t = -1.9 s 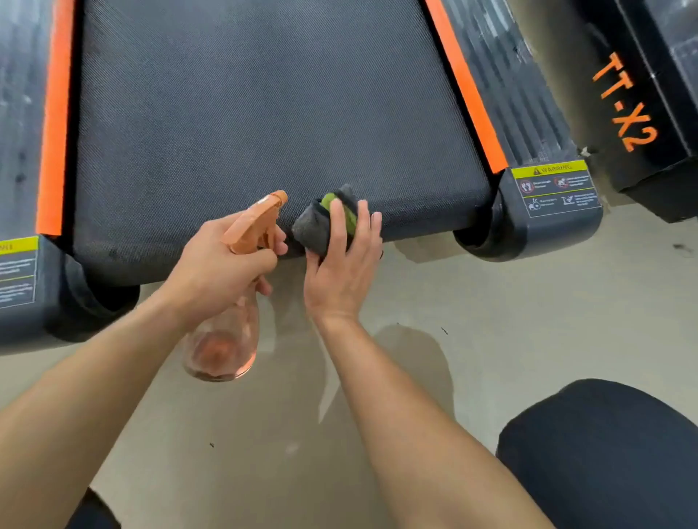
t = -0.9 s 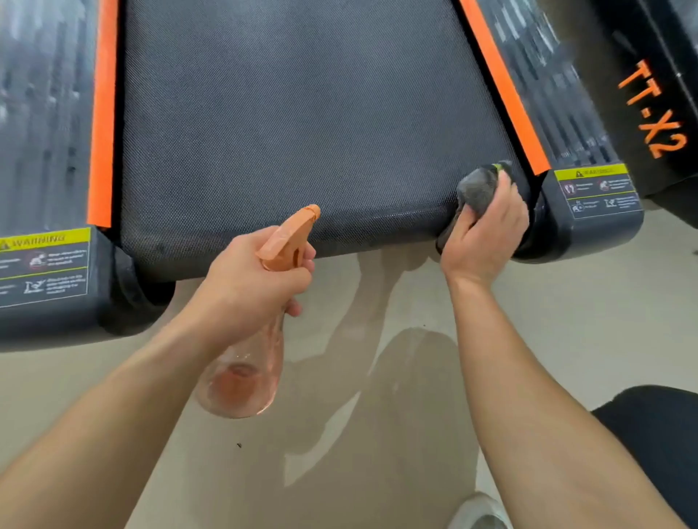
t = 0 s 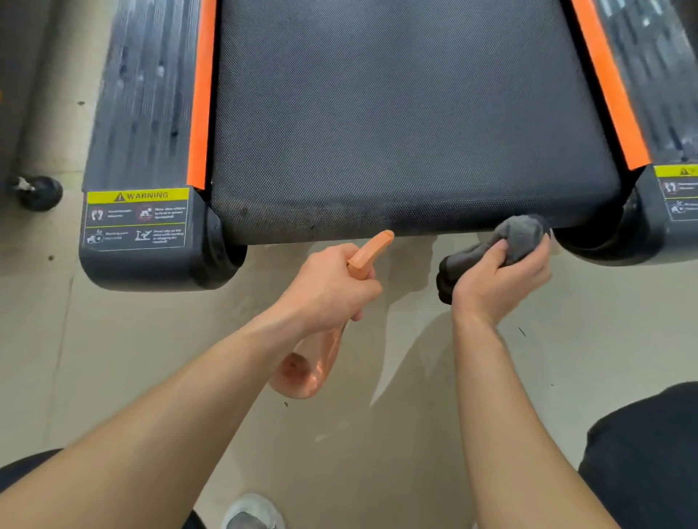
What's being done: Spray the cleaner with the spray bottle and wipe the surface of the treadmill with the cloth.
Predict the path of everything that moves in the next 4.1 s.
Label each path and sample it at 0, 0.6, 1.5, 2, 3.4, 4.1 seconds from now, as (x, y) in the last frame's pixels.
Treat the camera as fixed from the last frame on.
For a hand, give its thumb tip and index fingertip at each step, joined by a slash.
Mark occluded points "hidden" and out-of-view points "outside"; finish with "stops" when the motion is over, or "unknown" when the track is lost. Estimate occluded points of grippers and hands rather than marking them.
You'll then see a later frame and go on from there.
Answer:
translucent orange spray bottle: (325, 327) (237, 313) (225, 302) (248, 367) (210, 393) (221, 365)
dark gray and green cloth: (491, 253) (347, 218) (336, 220) (419, 235) (267, 195) (289, 182)
left hand: (369, 288)/(369, 282) (283, 264)/(290, 256) (264, 243)/(272, 229) (286, 305)/(281, 292) (211, 314)/(211, 304) (239, 286)/(232, 259)
right hand: (505, 244)/(541, 235) (319, 223)/(344, 183) (297, 221)/(284, 194) (404, 240)/(368, 241) (238, 184)/(236, 145) (271, 181)/(280, 145)

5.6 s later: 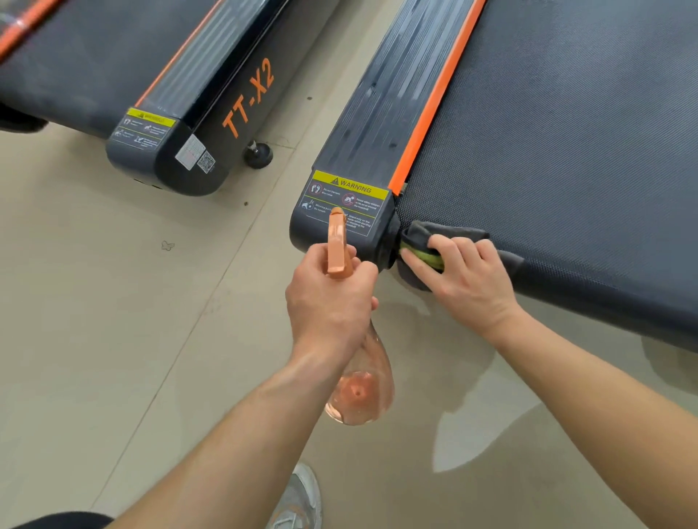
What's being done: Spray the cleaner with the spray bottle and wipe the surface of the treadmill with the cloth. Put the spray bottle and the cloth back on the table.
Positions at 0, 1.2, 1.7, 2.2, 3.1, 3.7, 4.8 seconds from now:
translucent orange spray bottle: (351, 333) (424, 297) (452, 274) (575, 293) (407, 238) (399, 242) hidden
dark gray and green cloth: (453, 253) (564, 261) (494, 212) outside (499, 149) (487, 152) hidden
left hand: (363, 263)/(361, 256) (454, 231)/(453, 224) (485, 208)/(488, 199) (633, 245)/(638, 229) (436, 176)/(436, 167) (435, 185)/(435, 176) unknown
right hand: (434, 254)/(412, 240) (543, 283)/(566, 239) (467, 209)/(465, 177) outside (467, 158)/(470, 127) (459, 152)/(463, 120) unknown

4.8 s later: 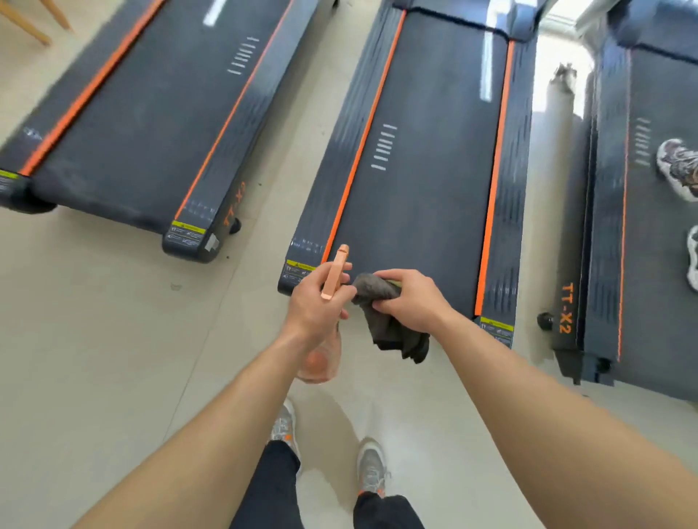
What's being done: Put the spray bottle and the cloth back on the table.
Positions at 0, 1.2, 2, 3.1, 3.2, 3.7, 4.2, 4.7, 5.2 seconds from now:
translucent orange spray bottle: (325, 327) outside outside outside outside outside outside stops
dark gray and green cloth: (390, 316) outside outside outside outside outside outside outside outside
left hand: (353, 288)/(355, 268) outside outside outside outside outside outside outside outside
right hand: (377, 303)/(369, 276) outside outside outside outside outside outside outside outside

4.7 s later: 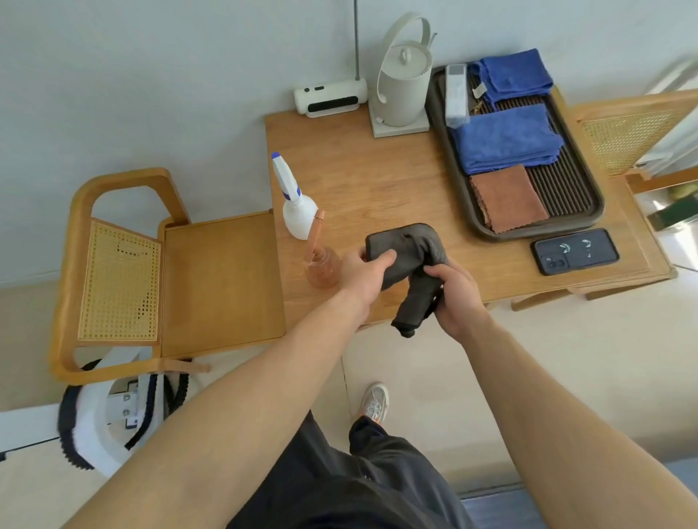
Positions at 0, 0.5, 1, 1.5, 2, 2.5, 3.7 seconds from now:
dark gray and green cloth: (411, 267) (446, 229) (433, 225) (454, 180) (420, 212) (427, 211) (410, 277)
left hand: (394, 251)/(387, 252) (448, 228)/(451, 214) (418, 212)/(411, 192) (388, 199)/(375, 194) (428, 163)/(429, 160) (407, 203)/(398, 139) (391, 287)/(393, 277)
right hand: (425, 272)/(417, 256) (468, 226)/(457, 191) (465, 168)/(466, 165) (526, 109)/(514, 107) (437, 170)/(428, 160) (469, 170)/(455, 163) (448, 288)/(434, 281)

